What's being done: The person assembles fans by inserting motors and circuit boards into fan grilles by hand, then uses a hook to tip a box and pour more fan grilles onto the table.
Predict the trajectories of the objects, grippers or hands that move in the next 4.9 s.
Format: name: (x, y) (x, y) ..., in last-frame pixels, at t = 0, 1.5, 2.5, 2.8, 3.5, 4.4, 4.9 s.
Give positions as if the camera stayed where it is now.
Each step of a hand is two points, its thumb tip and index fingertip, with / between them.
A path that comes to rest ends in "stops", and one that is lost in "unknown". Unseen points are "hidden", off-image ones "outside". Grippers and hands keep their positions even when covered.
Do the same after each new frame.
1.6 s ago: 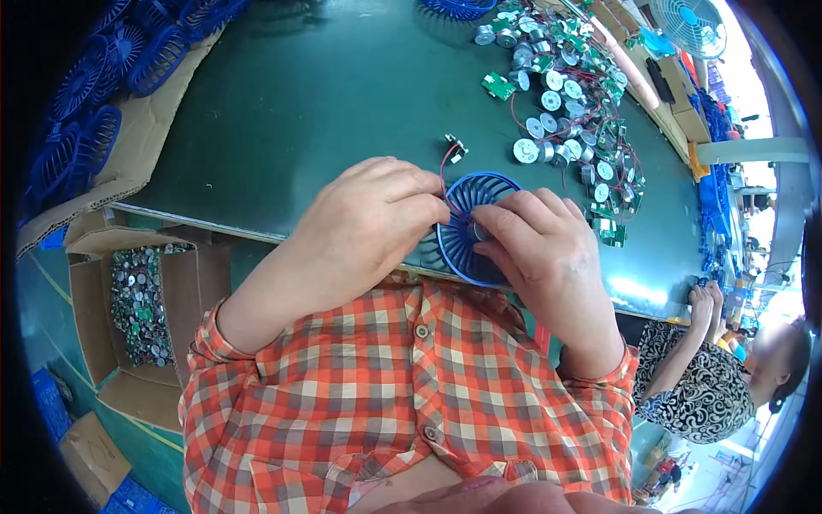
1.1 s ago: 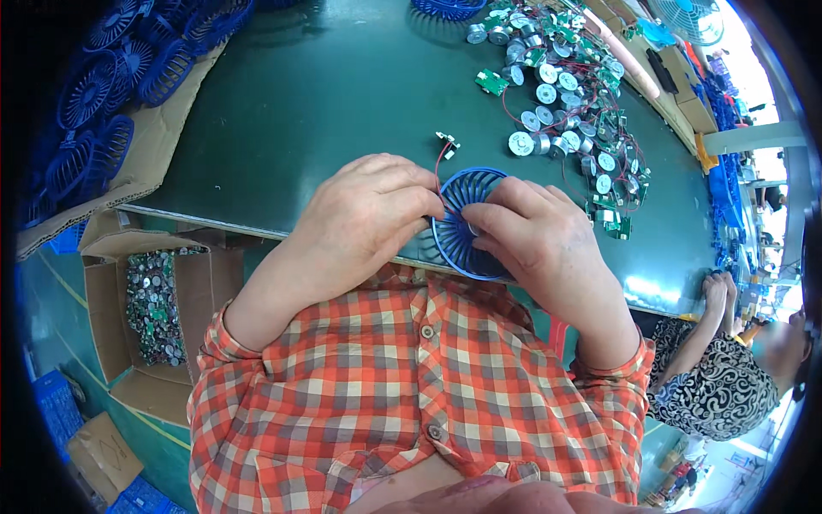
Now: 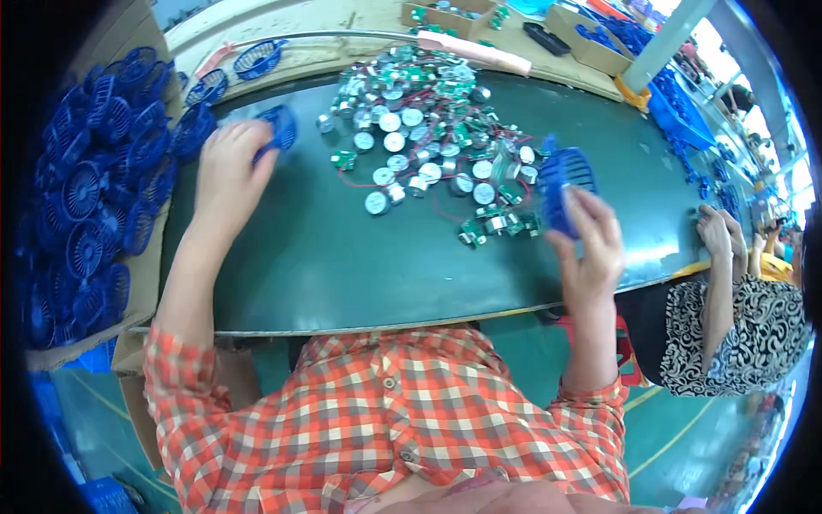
blue fan grille: (568, 190) hidden hidden (627, 185) stops
blue fan grille: (274, 131) (281, 278) (291, 288) (291, 287) (286, 287) (319, 299) (309, 296)
motor wired to circuit board: hidden (550, 111) (546, 162) (455, 151) (409, 271) (415, 245) (345, 287)
left hand: (268, 155)/(265, 144) (269, 272)/(268, 264) (280, 286)/(278, 257) (274, 285)/(274, 258) (280, 298)/(273, 270) (300, 310)/(302, 297) (303, 308)/(301, 294)
right hand: (541, 236)/(559, 195) (581, 83)/(570, 87) (574, 107)/(561, 111) (500, 59)/(483, 65) (385, 216)/(374, 188) (410, 256)/(421, 227) (359, 303)/(351, 278)

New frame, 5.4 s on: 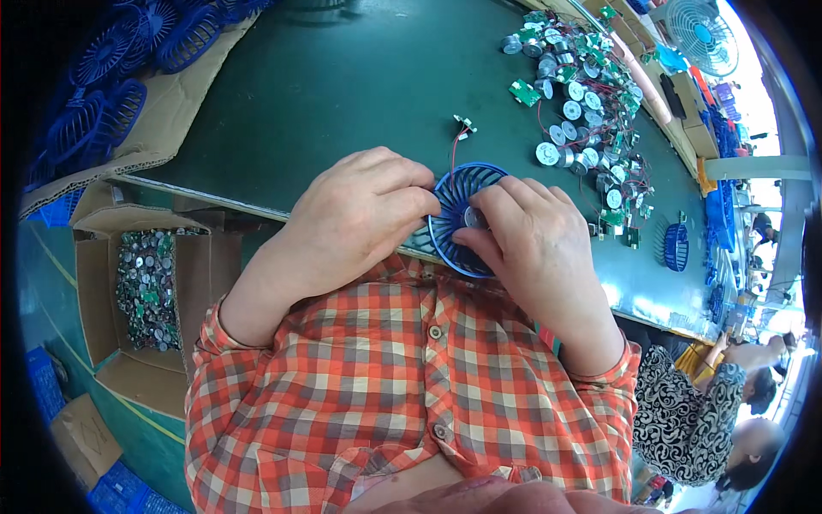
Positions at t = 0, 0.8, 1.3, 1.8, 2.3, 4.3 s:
blue fan grille: (477, 220) (465, 221) (527, 206) (655, 232) (665, 245) (665, 245)
blue fan grille: hidden hidden hidden (371, 40) (465, 132) (510, 229)
motor wired to circuit board: (475, 218) (462, 216) (527, 205) hidden hidden hidden
left hand: (417, 220)/(426, 206) (404, 223)/(418, 205) (297, 27)/outside (348, 52)/(346, 49) (418, 173)/(430, 143) (467, 220)/(478, 214)
right hand: (467, 235)/(476, 204) (466, 275)/(455, 227) (503, 260)/(519, 217) (651, 245)/(668, 232) (612, 172)/(616, 149) (663, 184)/(663, 175)

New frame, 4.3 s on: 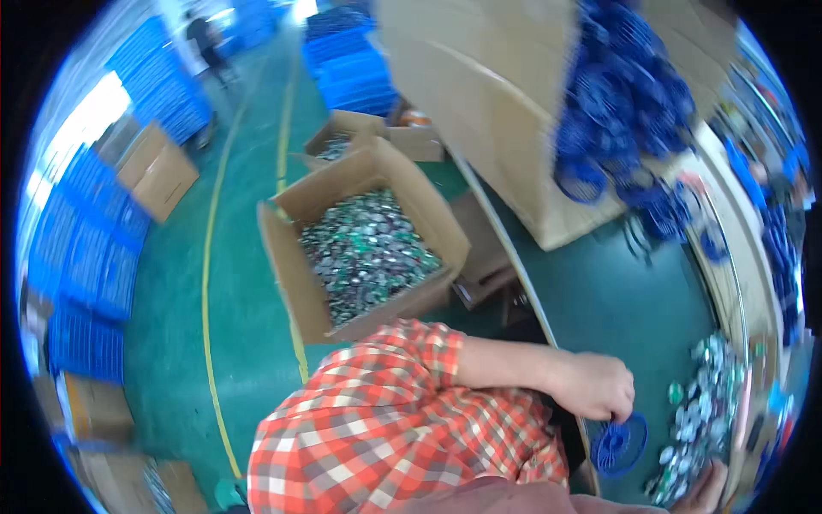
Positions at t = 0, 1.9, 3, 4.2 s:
blue fan grille: (619, 445) (592, 427) (586, 439) (597, 428)
motor wired to circuit board: hidden (632, 452) (618, 433) (608, 424)
left hand: (605, 424)/(611, 425) (587, 386)/(599, 396) (590, 405)/(604, 404) (590, 397)/(604, 401)
right hand: (704, 474)/(708, 469) (620, 453)/(637, 446) (607, 448)/(628, 431) (578, 458)/(607, 427)

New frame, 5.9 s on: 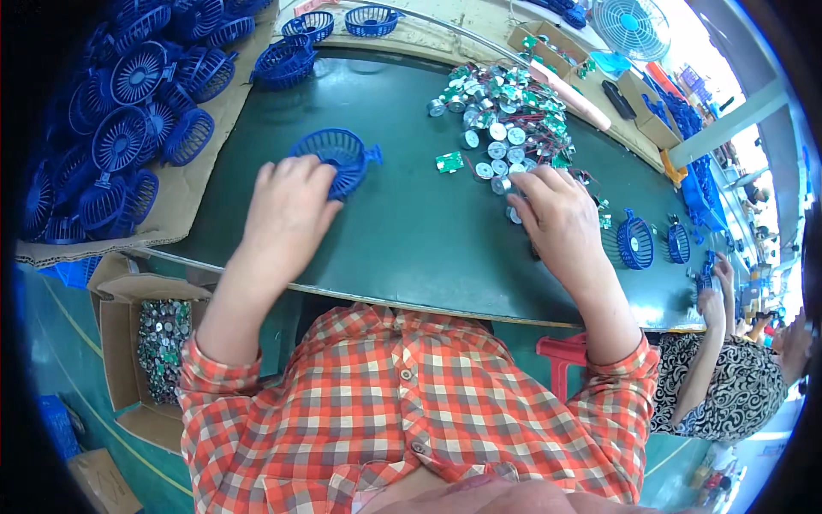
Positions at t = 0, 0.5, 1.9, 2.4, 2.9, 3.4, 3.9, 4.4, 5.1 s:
blue fan grille: (329, 163) (326, 190) (354, 189) (341, 189) (334, 190) (333, 189) (348, 191) (374, 216) (377, 248)
motor wired to circuit board: hidden hidden hidden (433, 133) (296, 36) (476, 251) (444, 252) (464, 246) (398, 258)
left hand: (329, 202)/(328, 174) (339, 243)/(337, 202) (329, 233)/(327, 194) (324, 233)/(314, 216) (323, 237)/(309, 225) (330, 235)/(316, 220) (294, 209)/(329, 181) (326, 256)/(332, 227) (354, 265)/(357, 251)
right hand: (515, 201)/(513, 179) (515, 171)/(509, 139) (517, 159)/(517, 157) (465, 93)/(467, 98) (363, 27)/(371, 35) (468, 199)/(472, 194) (435, 265)/(449, 243) (462, 265)/(464, 240) (412, 271)/(394, 242)

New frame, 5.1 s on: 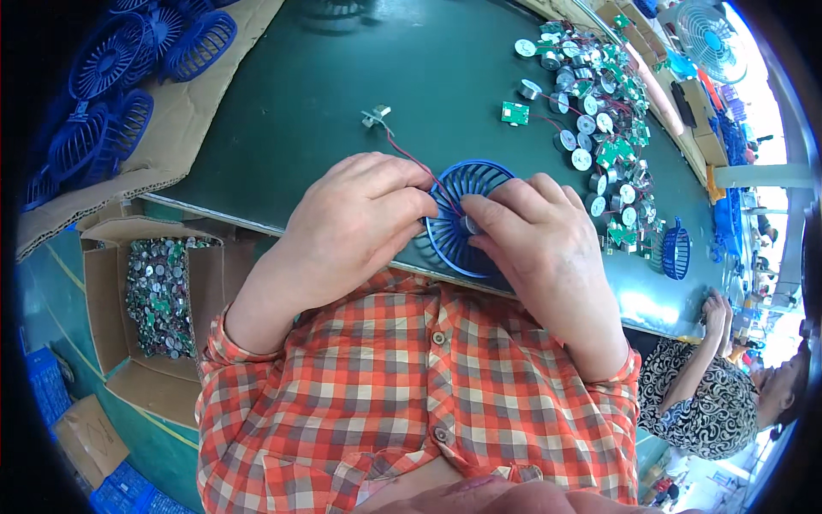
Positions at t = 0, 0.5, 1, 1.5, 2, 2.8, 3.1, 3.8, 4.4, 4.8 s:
blue fan grille: (475, 218) (471, 213) (475, 215) (499, 216) (673, 250) hidden hidden (677, 257) stops
blue fan grille: hidden hidden outside outside (479, 85) (484, 195) (494, 209) (472, 216) (506, 234) (499, 229)
blue fan grille: hidden hidden outside outside (386, 21) (375, 24) stops
motor wired to circuit board: (473, 224) (470, 215) (465, 210) (486, 210) hidden hidden hidden hidden hidden hidden
motor wired to circuit board: hidden hidden hidden hidden hidden hidden outside (542, 219) (495, 232) (485, 225)
left hand: (415, 223)/(426, 208) (408, 220)/(422, 203) (295, 47)/(283, 24) outside (395, 127)/(407, 117) (434, 225)/(455, 218) (449, 257)/(465, 237) (406, 246)/(418, 204) (433, 237)/(448, 221) (432, 233)/(444, 217)
right hand: (484, 241)/(474, 205) (473, 253)/(474, 196) (469, 271)/(463, 217) (485, 265)/(488, 226) (661, 258)/(677, 240) (527, 16)/(514, 1) (582, 6)/outside (533, 226)/(547, 207) (495, 256)/(500, 223) (480, 245)/(493, 219)

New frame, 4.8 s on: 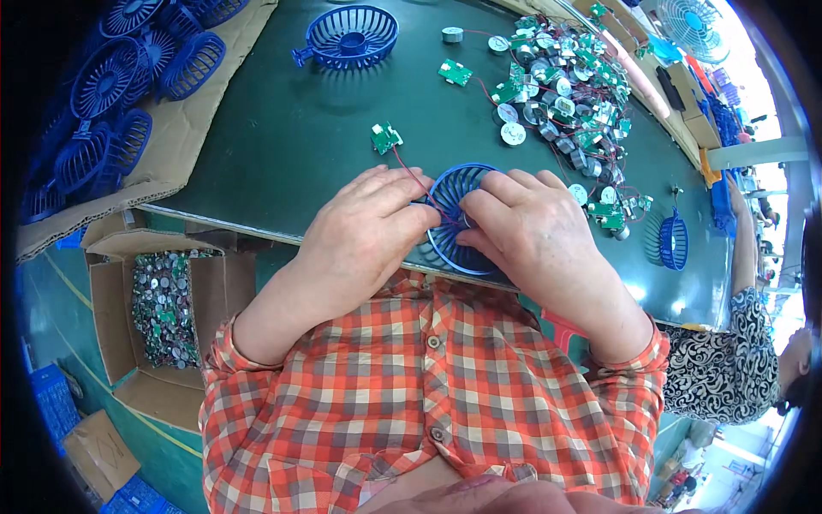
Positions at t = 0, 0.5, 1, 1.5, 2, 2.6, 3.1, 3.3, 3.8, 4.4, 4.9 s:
blue fan grille: (473, 218) (482, 224) (505, 225) (687, 239) (718, 263) (718, 263) (718, 263) (718, 263) hidden hidden hidden
blue fan grille: (352, 37) (352, 37) (352, 37) (373, 82) (489, 206) (498, 221) (497, 277) (498, 279) (493, 256) (492, 228) (493, 227)
motor wired to circuit board: hidden hidden hidden hidden hidden (619, 43) (502, 172) (522, 202) (537, 208) (509, 232) (489, 227)
left hand: (419, 232)/(429, 215) (415, 231)/(426, 216) (320, 120)/(326, 87) (327, 119)/(329, 105) (434, 228)/(443, 208) (444, 243)/(450, 224) (439, 274)/(447, 262) (438, 278)/(447, 264) (433, 264)/(442, 249) (434, 243)/(442, 226) (437, 240)/(442, 226)
right hand: (467, 240)/(477, 214) (463, 279)/(468, 217) (461, 271)/(458, 223) (671, 241)/(685, 230) (626, 150)/(632, 128) (668, 37)/(649, 39) (495, 183)/(499, 165) (514, 214)/(518, 189) (532, 193)/(531, 180) (511, 248)/(515, 215) (484, 252)/(490, 214)

